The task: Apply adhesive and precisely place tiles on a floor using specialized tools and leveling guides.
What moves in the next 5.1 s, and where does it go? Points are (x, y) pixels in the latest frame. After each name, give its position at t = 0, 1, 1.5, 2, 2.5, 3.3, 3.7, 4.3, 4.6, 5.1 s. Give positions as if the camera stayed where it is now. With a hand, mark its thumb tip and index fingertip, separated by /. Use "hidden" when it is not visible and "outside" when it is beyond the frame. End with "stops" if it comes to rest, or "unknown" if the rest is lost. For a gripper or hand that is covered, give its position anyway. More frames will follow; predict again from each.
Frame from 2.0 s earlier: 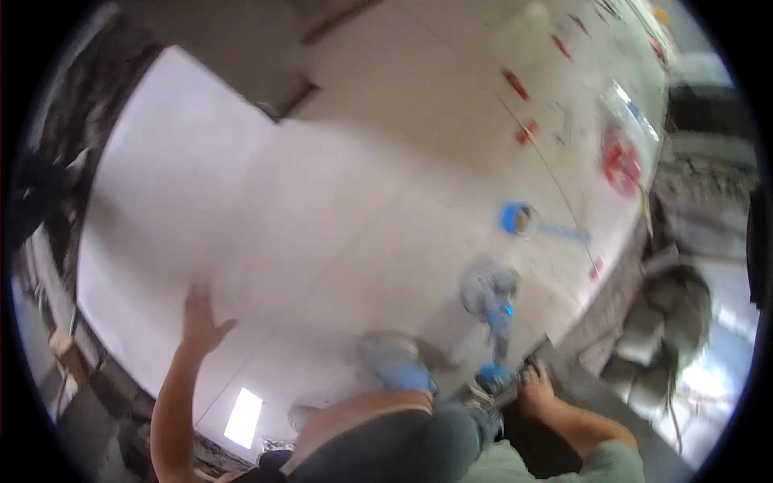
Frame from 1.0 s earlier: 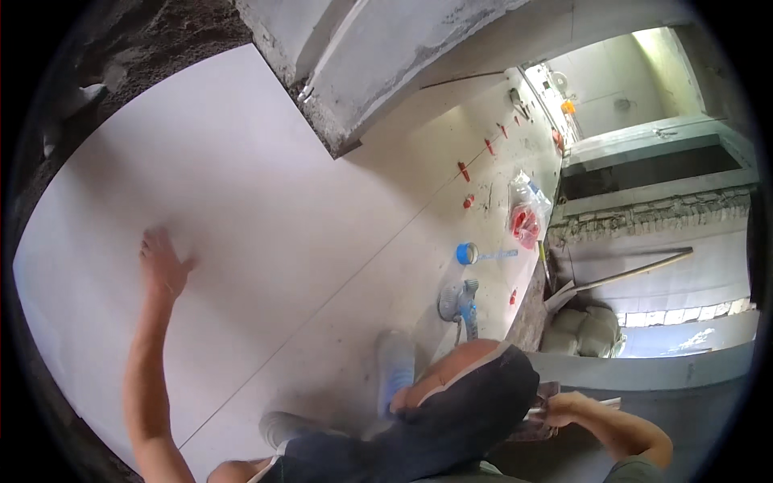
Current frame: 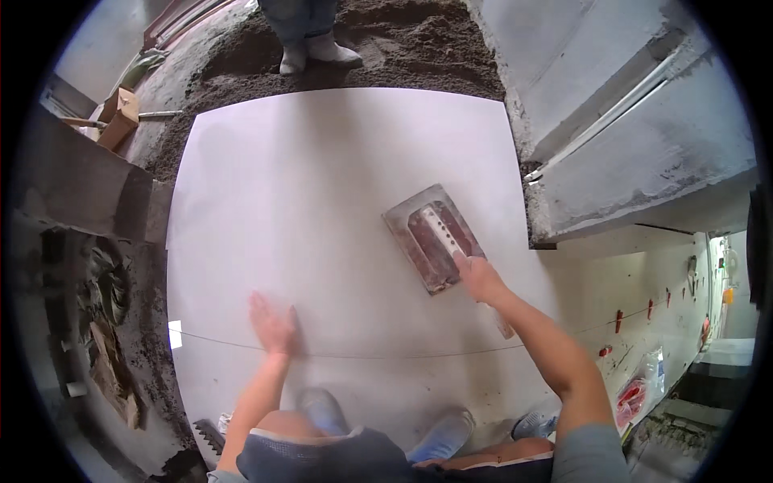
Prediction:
red rubber tile beater with white handle: (435, 239) (308, 228) (301, 234) (249, 252) (224, 249) (220, 218) (218, 217) (212, 198) (204, 199) (211, 230)
left hand: (291, 308)/(259, 293) (306, 308)/(275, 292) (244, 316)/(215, 325) stops
right hand: (455, 252)/(463, 269) (325, 230)/(350, 243) (324, 229)/(347, 253) (268, 247)/(293, 268) (245, 249)/(274, 266) (232, 209)/(248, 231) (228, 209)/(245, 228) (226, 206)/(250, 225) (222, 196)/(239, 219) (230, 235)/(260, 244)

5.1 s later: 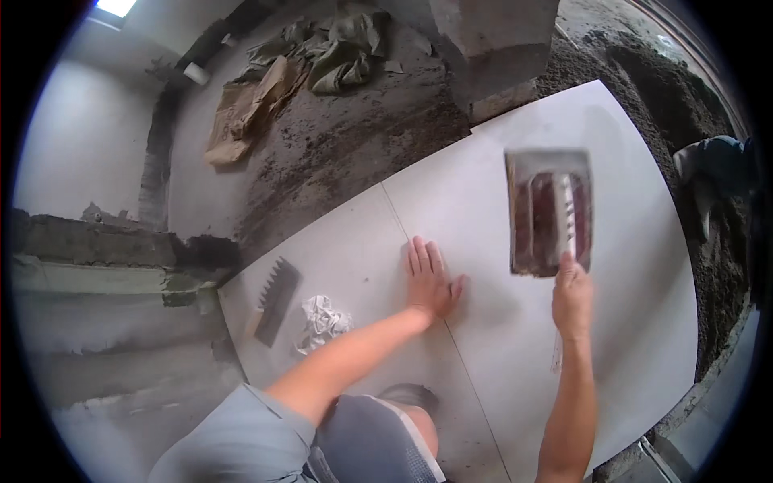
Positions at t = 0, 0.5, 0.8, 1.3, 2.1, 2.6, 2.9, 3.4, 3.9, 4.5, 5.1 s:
red rubber tile beater with white handle: (550, 213) (530, 257) (580, 307) (582, 382) (554, 452) outside outside outside outside outside outside
left hand: (461, 277)/(429, 244) (467, 275)/(436, 242) (459, 274)/(429, 240) (459, 273)/(434, 241) (435, 229)/(409, 201) (435, 226)/(412, 203) (476, 270)/(468, 240) (475, 273)/(468, 239) (484, 415)/(519, 389) (488, 420)/(524, 395) (489, 417)/(526, 395)
right hand: (566, 253)/(562, 283) (549, 276)/(552, 302) (584, 353)/(572, 369) (583, 412)/(566, 423) (537, 475)/(518, 474) outside outside outside outside outside outside

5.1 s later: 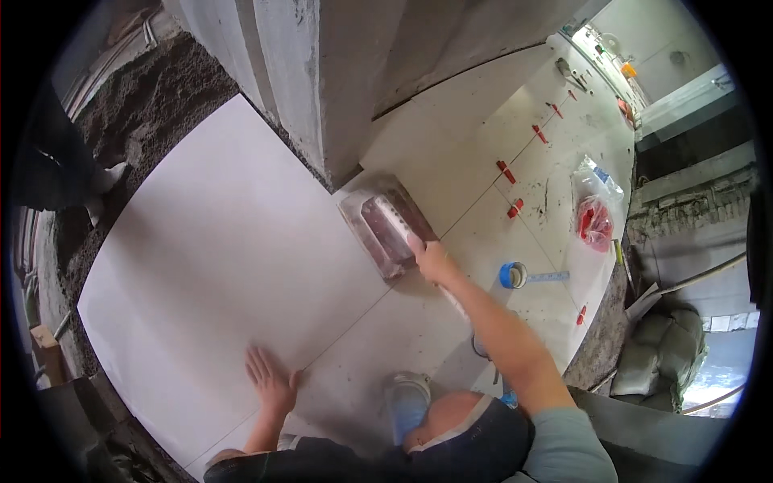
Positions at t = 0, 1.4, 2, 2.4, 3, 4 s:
red rubber tile beater with white handle: (386, 226) (406, 219) (334, 267) (305, 285) (336, 274) (417, 223)
right hand: (411, 232)/(424, 255) (427, 226)/(434, 250) (381, 287)/(399, 310) (334, 293)/(353, 302) (361, 290)/(381, 306) (456, 228)/(455, 242)

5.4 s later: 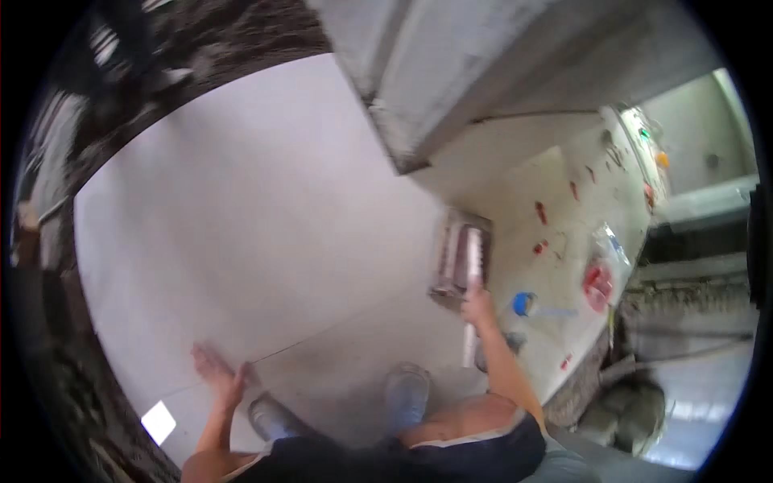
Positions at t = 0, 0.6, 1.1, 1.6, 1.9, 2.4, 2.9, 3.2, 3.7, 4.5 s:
red rubber tile beater with white handle: (461, 258) (486, 272) (475, 259) (487, 276) (472, 279) (468, 279) (467, 279) (473, 280) (482, 277) (476, 271)
left hand: (260, 358)/(219, 334) (281, 351)/(242, 330) (159, 293)/(133, 285) (237, 311)/(213, 287) (257, 357)/(225, 340) stops
right hand: (494, 284)/(486, 300) (487, 311)/(485, 301) (461, 286)/(459, 296) (480, 304)/(478, 301) (471, 311)/(473, 325) (468, 310)/(472, 325) (467, 311)/(471, 325) (472, 312)/(476, 326) (495, 311)/(492, 316) (483, 302)/(482, 316)

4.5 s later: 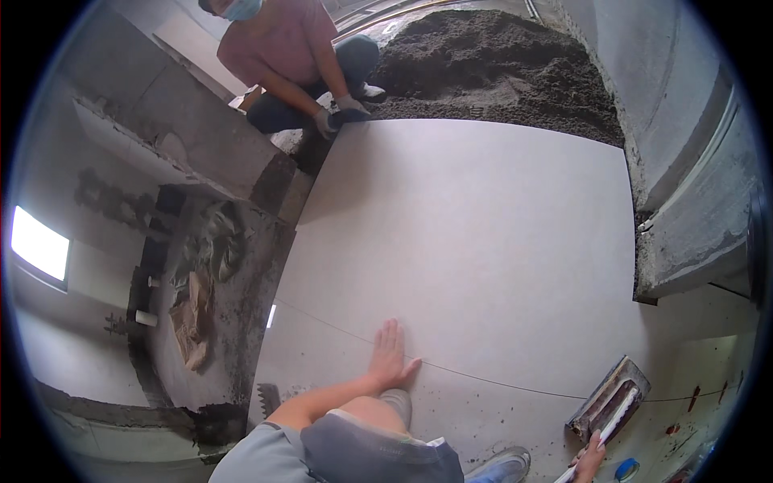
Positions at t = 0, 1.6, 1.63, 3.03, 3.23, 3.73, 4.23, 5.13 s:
red rubber tile beater with white handle: (610, 401) (654, 370) (656, 374) (586, 330) (590, 328) (628, 369) (654, 361) (651, 358)
left hand: (418, 359)/(396, 326) (432, 354)/(424, 315) (437, 357)/(431, 317) (474, 376)/(471, 325) (471, 374)/(465, 322) (467, 370)/(469, 323) (463, 369)/(462, 321) (480, 376)/(479, 323)
right hand: (596, 430)/(584, 442) (651, 389)/(632, 408) (652, 390)/(634, 409) (593, 355)/(584, 377) (592, 367)/(582, 387) (620, 395)/(604, 412) (658, 378)/(631, 393) (654, 377)/(636, 396)

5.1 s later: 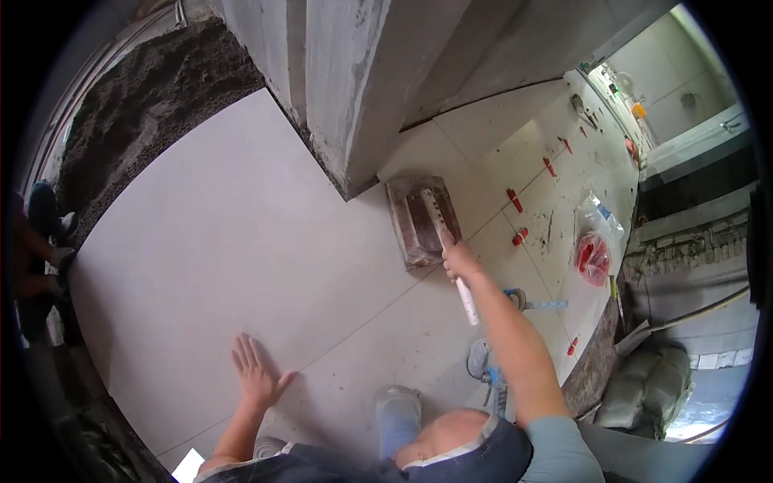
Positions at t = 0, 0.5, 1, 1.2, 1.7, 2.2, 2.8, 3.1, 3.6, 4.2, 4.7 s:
red rubber tile beater with white handle: (423, 221) (412, 238) (322, 262) (330, 265) (409, 253) (408, 250) (408, 250) (408, 250) (408, 250) hidden hidden
left hand: (294, 373)/(250, 341) (296, 373)/(251, 339) (298, 376)/(253, 341) (297, 375)/(253, 339) (290, 375)/(251, 335) (207, 470)/(203, 460) outside outside (592, 238)/(592, 222) (665, 111)/(658, 114) (642, 94)/(632, 97)
right hand: (445, 229)/(447, 255) (435, 247)/(439, 278) (353, 278)/(369, 294) (353, 281)/(368, 296) (426, 278)/(429, 302) (486, 482)/(486, 477) outside (696, 430)/(679, 445) (716, 323)/(708, 333) (694, 348)/(688, 352) (690, 189)/(690, 191)

